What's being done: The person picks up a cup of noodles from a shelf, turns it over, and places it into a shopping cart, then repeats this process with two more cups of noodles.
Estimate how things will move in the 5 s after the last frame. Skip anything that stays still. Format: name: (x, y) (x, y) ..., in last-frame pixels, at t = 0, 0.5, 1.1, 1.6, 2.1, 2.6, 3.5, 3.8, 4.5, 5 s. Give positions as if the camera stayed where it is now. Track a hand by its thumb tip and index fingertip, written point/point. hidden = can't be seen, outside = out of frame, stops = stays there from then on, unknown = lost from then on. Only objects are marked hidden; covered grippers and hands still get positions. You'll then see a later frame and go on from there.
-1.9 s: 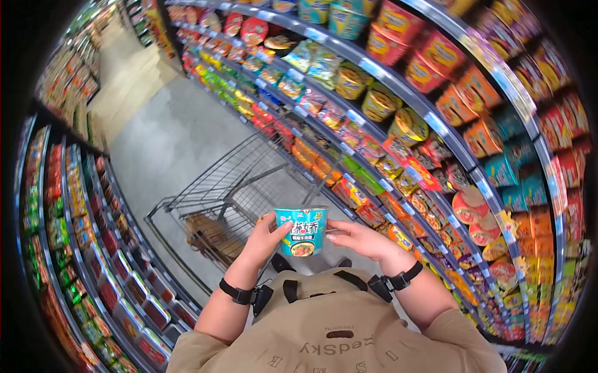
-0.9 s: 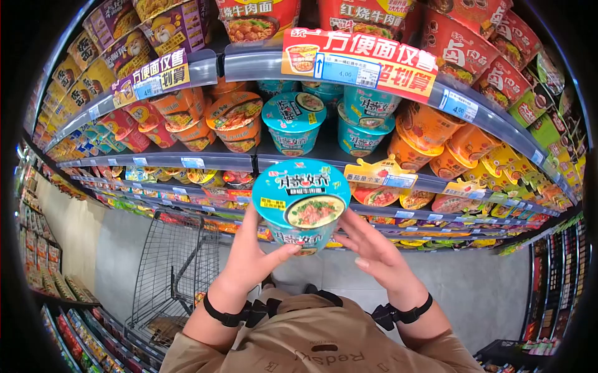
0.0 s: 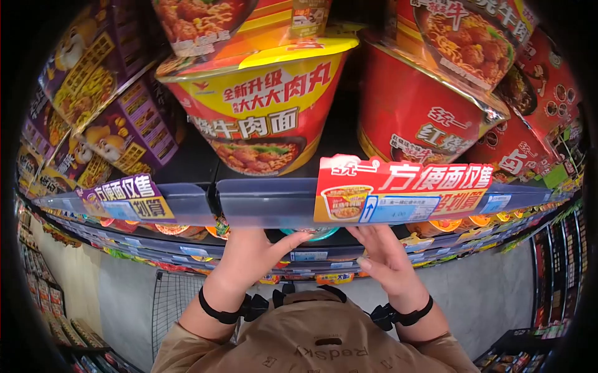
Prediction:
teal noodle cup: (308, 231) (300, 222) stops
orange noodle cup: (220, 354) (220, 354) (220, 354) (220, 354) (220, 354) (220, 354) (218, 353) (224, 350) outside outside
left hand: (306, 236)/(290, 202) (298, 247)/(275, 201) (269, 340)/(254, 325) outside/(202, 366) outside outside (219, 360)/(219, 361) (227, 359)/(230, 359) outside outside
right hand: (357, 264)/(359, 206) (371, 275)/(367, 228) (383, 329)/(372, 316) (330, 351)/(317, 345) outside outside (221, 349)/(223, 340) (222, 347)/(223, 341) (175, 371)/(179, 371) outside

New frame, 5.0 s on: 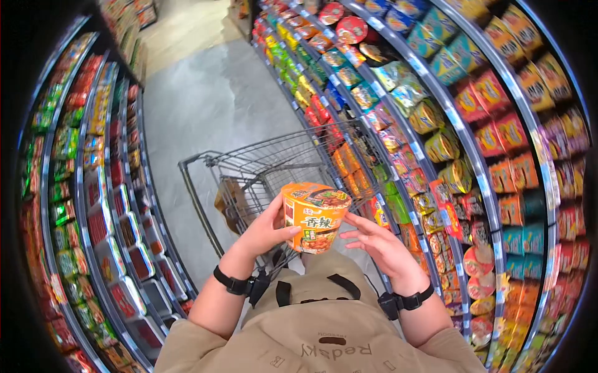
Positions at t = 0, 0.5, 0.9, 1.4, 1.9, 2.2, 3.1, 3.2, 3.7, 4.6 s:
orange noodle cup: (315, 217) (386, 226) (462, 250) (505, 267) (526, 255) (538, 232) (527, 216) (527, 215) (531, 212) (531, 212)
left hand: (300, 231)/(296, 189) (365, 223)/(362, 196) (450, 258)/(439, 223) (490, 268)/(494, 242) (502, 273)/(519, 241) (516, 247)/(525, 214) (519, 221)/(525, 202) (520, 220)/(525, 200) (506, 231)/(522, 210) (490, 218)/(500, 198)
right hand: (362, 235)/(348, 214) (420, 262)/(411, 230) (456, 303)/(471, 267) (486, 309)/(498, 282) (510, 297)/(518, 270) (524, 277)/(534, 252) (529, 254)/(531, 235) (527, 261)/(529, 241) (511, 299)/(509, 283) (515, 265)/(516, 242)

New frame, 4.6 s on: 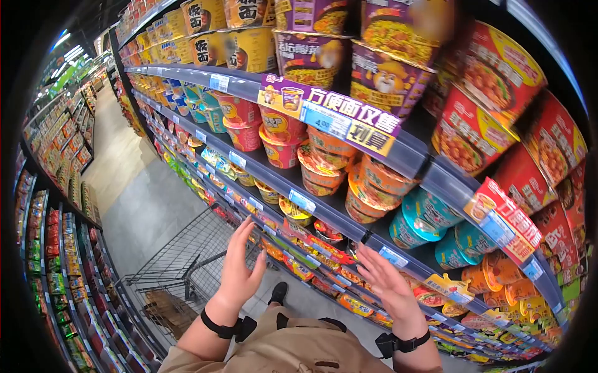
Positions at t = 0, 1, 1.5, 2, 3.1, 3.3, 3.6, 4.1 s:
orange noodle cup: (332, 149) (312, 148) (314, 154) (276, 268) (160, 329) (153, 325) (164, 317) (197, 301)
left hand: (262, 255)/(252, 224) (302, 161)/(310, 137) (287, 191)/(284, 147) (252, 296)/(237, 253) (152, 351)/(143, 326) (150, 344)/(143, 323) (160, 333)/(158, 316) (192, 307)/(196, 307)
right hand: (373, 290)/(368, 249) (322, 189)/(351, 151) (330, 230)/(351, 176) (328, 315)/(322, 258) (175, 326)/(177, 314) (165, 323)/(168, 313) (170, 315)/(177, 309) (196, 295)/(199, 294)

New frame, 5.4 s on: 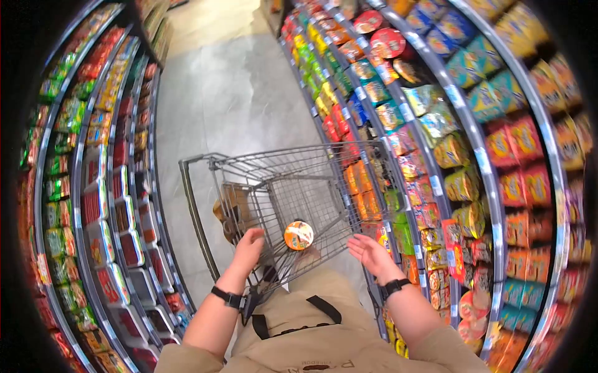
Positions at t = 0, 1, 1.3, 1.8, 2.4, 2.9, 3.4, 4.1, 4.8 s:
orange noodle cup: (537, 265) (537, 265) (537, 265) (537, 265) (533, 271) (540, 270) (514, 300) (458, 317) (300, 315)
left hand: (261, 240)/(262, 232) (385, 274)/(388, 268) (443, 290)/(445, 284) (498, 285)/(502, 277) (537, 261)/(540, 258) (538, 267)/(547, 249) (500, 312)/(516, 289) (431, 335)/(449, 312) (269, 332)/(261, 302)
right hand: (363, 239)/(356, 235) (435, 340)/(434, 332) (463, 346)/(464, 338) (502, 330)/(509, 315) (524, 297)/(537, 286) (527, 304)/(538, 286) (501, 333)/(512, 310) (468, 332)/(465, 313) (341, 329)/(326, 299)

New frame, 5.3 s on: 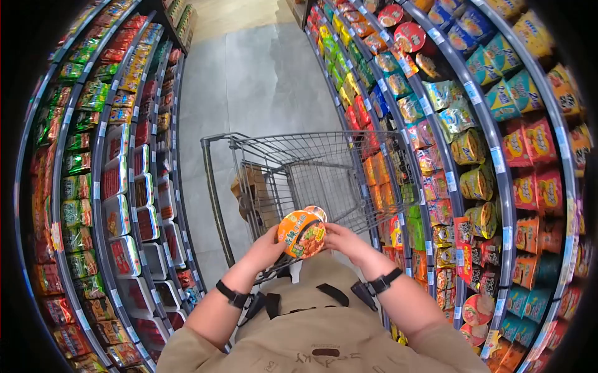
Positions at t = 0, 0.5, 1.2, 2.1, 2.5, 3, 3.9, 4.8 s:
orange noodle cup: (301, 235) (310, 223) (311, 220) stops
left hand: (285, 240)/(282, 226) (302, 223)/(297, 224) (302, 223)/(296, 222) (261, 233)/(265, 227) (296, 255)/(299, 247) (394, 279)/(396, 272) (516, 314)/(523, 307) (528, 314)/(541, 299)
right hand: (322, 237)/(316, 227) (320, 217)/(317, 216) (325, 213)/(321, 213) (387, 268)/(382, 260) (402, 312)/(399, 304) (439, 350)/(439, 341) (498, 353)/(508, 340) (518, 341)/(531, 328)

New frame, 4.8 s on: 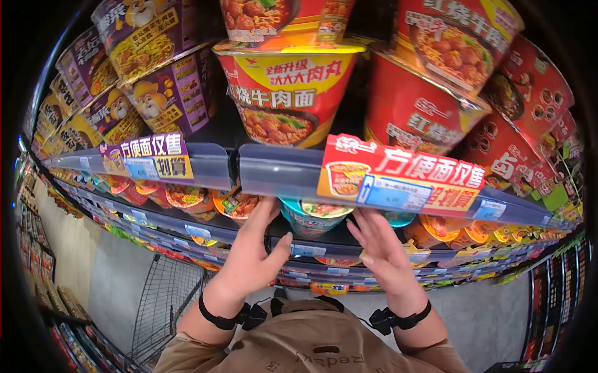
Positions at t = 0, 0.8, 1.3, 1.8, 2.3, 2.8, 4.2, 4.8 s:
teal noodle cup: (316, 213) (302, 314) (214, 367) outside outside (183, 362) (186, 358) (186, 358)
left hand: (289, 239)/(277, 194) (281, 348)/(262, 317) outside/(190, 370) outside outside (184, 369)/(185, 368) outside (195, 368)/(195, 361)
right hand: (361, 261)/(365, 204) (364, 349)/(348, 305) outside/(238, 353) outside outside (176, 356)/(181, 354) (193, 367)/(192, 360) outside/(260, 365)

